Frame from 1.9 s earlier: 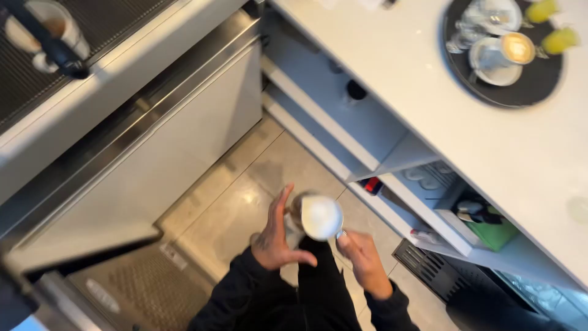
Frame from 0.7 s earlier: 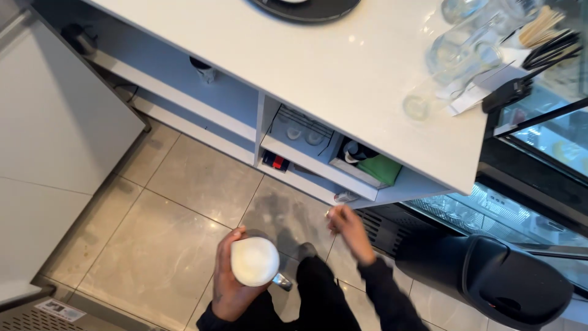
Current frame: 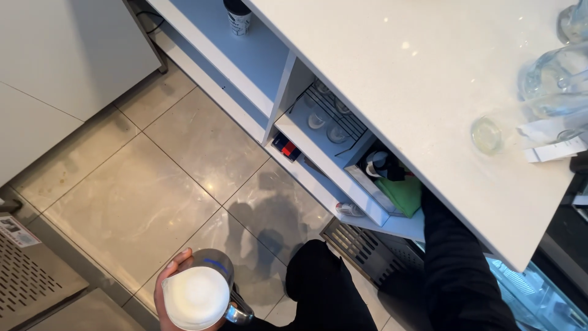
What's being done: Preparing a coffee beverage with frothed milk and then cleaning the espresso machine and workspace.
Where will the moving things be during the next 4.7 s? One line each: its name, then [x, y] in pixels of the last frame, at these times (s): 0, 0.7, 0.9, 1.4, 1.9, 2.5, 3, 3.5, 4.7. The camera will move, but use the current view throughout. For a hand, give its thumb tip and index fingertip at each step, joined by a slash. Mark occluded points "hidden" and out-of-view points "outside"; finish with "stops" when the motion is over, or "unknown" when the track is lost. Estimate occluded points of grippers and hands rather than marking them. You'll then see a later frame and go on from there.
steel milk pitcher with blue stripe: [200, 291] [204, 304] [204, 309] [193, 327] outside outside outside outside outside
black-handled spoon: hidden hidden hidden hidden [322, 253] outside outside outside outside
left hand: [200, 281]/[180, 260] [238, 313]/[177, 275] [192, 304]/[176, 281] outside/[164, 294] outside/[105, 309] outside outside outside outside
right hand: [392, 150]/[399, 139] [395, 160]/[398, 149] [392, 156]/[394, 148] [446, 192]/[461, 182] [355, 234]/[341, 233] outside outside outside outside

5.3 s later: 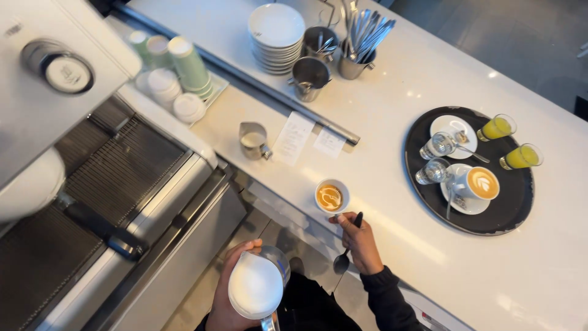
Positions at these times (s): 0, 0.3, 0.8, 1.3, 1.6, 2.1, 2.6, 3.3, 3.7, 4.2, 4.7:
steel milk pitcher with blue stripe: [259, 282] [264, 253] [295, 217] [324, 208] [327, 204] [316, 203] [277, 216] [283, 219] [288, 219] [303, 209] [318, 210]
black-handled spoon: [350, 243] [352, 243] [405, 235] [366, 213] [366, 218] [371, 210] [358, 206] [351, 222] [358, 219] [376, 191] [360, 204]
left hand: [277, 318]/[249, 246] [275, 283]/[259, 218] [301, 246]/[291, 185] [334, 231]/[314, 179] [342, 229]/[312, 178] [333, 219]/[294, 182] [294, 225]/[252, 200] [301, 230]/[260, 200] [305, 231]/[264, 201] [318, 221]/[280, 191] [325, 227]/[298, 184]
right hand: [343, 217]/[340, 221] [342, 214]/[343, 215] [439, 241]/[442, 230] [386, 230]/[382, 211] [395, 225]/[386, 213] [405, 202]/[390, 206] [383, 209]/[376, 206] [362, 237]/[364, 227] [364, 236]/[368, 224] [403, 199]/[395, 196] [391, 210]/[383, 198]

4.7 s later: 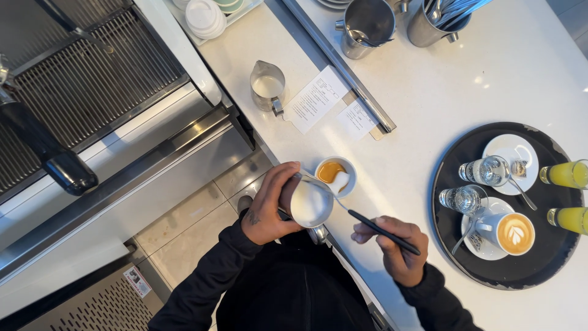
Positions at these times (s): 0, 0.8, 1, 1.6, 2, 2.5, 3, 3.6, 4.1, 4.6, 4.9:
steel milk pitcher with blue stripe: [307, 201] [302, 190] [291, 184] [275, 186] [278, 185] [281, 184] [297, 189] [307, 200] [312, 188] [281, 184] [284, 186]
black-handled spoon: [356, 214] [361, 210] [384, 197] [366, 165] [369, 159] [381, 162] [389, 191] [344, 227] [364, 216] [368, 205] [354, 213]
left hand: [308, 222]/[294, 165] [308, 212]/[288, 159] [300, 205]/[275, 157] [286, 205]/[255, 158] [287, 203]/[255, 155] [288, 204]/[259, 153] [303, 212]/[281, 156] [315, 225]/[293, 165] [322, 207]/[288, 159] [297, 196]/[256, 159] [297, 198]/[258, 160]
right hand: [388, 238]/[386, 219] [400, 214]/[387, 213] [425, 202]/[413, 194] [392, 152]/[384, 156] [402, 140]/[386, 153] [416, 143]/[404, 158] [441, 180]/[419, 180] [362, 247]/[359, 228] [408, 233]/[399, 222] [393, 224]/[393, 215] [364, 235]/[372, 222]

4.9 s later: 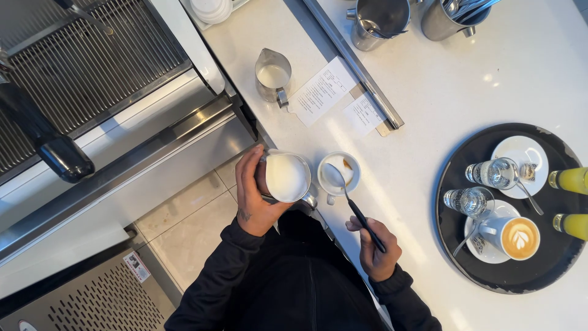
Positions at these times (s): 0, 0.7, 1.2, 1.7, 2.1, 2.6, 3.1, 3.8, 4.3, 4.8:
steel milk pitcher with blue stripe: [284, 177] [292, 178] [310, 199] [309, 189] [300, 177] [279, 178] [280, 182] [295, 184] [300, 199] [301, 190]
black-handled spoon: [355, 208] [387, 196] [359, 207] [362, 214] [382, 183] [384, 173] [391, 164] [387, 175] [347, 214] [351, 217]
left hand: [297, 191]/[258, 150] [304, 195]/[266, 149] [312, 216]/[295, 159] [316, 219]/[297, 157] [307, 200]/[282, 148] [291, 197]/[256, 150] [291, 200]/[256, 153] [302, 205]/[273, 153] [309, 221]/[281, 167] [311, 208]/[274, 164]
right hand: [364, 230]/[373, 218] [398, 227]/[407, 214] [388, 226]/[386, 209] [396, 225]/[388, 214] [428, 183]/[412, 180] [421, 168]/[407, 168] [425, 164]/[415, 159] [437, 178]/[426, 170] [370, 230]/[368, 218] [388, 229]/[381, 220]

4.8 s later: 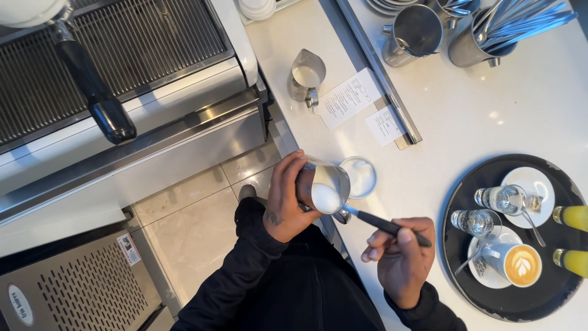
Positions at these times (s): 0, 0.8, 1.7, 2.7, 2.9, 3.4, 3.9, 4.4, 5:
steel milk pitcher with blue stripe: [323, 187] [302, 185] [312, 190] [309, 175] [305, 172] [307, 173] [312, 170] [321, 183] [314, 170]
black-handled spoon: [369, 219] [360, 219] [346, 215] [391, 211] [363, 211] [370, 212] [381, 222] [357, 216] [394, 204]
left hand: [329, 206]/[303, 157] [309, 205]/[283, 157] [323, 204]/[299, 156] [318, 192]/[291, 148] [316, 191]/[285, 145] [318, 191]/[288, 145] [321, 191]/[292, 143] [322, 203]/[309, 151] [319, 189]/[298, 142]
right hand: [405, 234]/[398, 226] [366, 244]/[378, 236] [364, 241]/[375, 228] [417, 236]/[415, 233] [371, 234]/[379, 224] [369, 235]/[379, 228] [397, 256]/[411, 239] [375, 236]/[375, 221] [429, 225]/[417, 222]

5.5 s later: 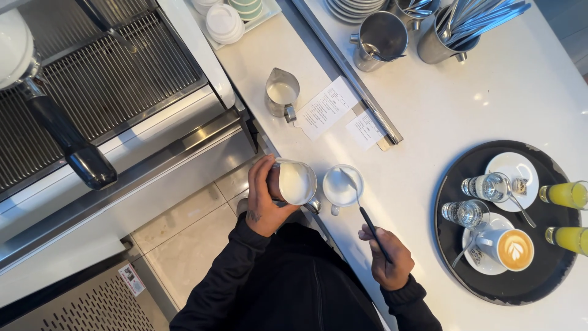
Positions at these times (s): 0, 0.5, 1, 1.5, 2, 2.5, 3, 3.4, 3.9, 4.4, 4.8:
steel milk pitcher with blue stripe: [293, 182] [292, 183] [267, 171] [278, 165] [311, 165] [318, 170] [313, 179] [301, 198] [193, 317] outside outside
black-handled spoon: [364, 214] [333, 200] [279, 190] [287, 187] [323, 188] [329, 194] [325, 204] [315, 223] [229, 328] outside outside
small white espresso cup: [342, 186] [342, 186] [342, 186] [378, 187] [570, 162] [537, 165] [527, 171] [535, 177] hidden hidden hidden
left hand: [301, 199]/[271, 156] [303, 199]/[272, 154] [277, 196]/[261, 137] [284, 194]/[279, 132] [325, 199]/[310, 137] [340, 198]/[314, 138] [335, 203]/[301, 148] [327, 221]/[287, 167] [223, 327]/[142, 306] outside outside
right hand: [373, 240]/[379, 229] [368, 218]/[364, 209] [316, 202]/[372, 177] [353, 197]/[409, 171] [529, 180]/outside [510, 179]/[562, 151] [503, 185]/[555, 155] [529, 192]/outside [249, 302]/[239, 296] [197, 238]/[190, 231] outside

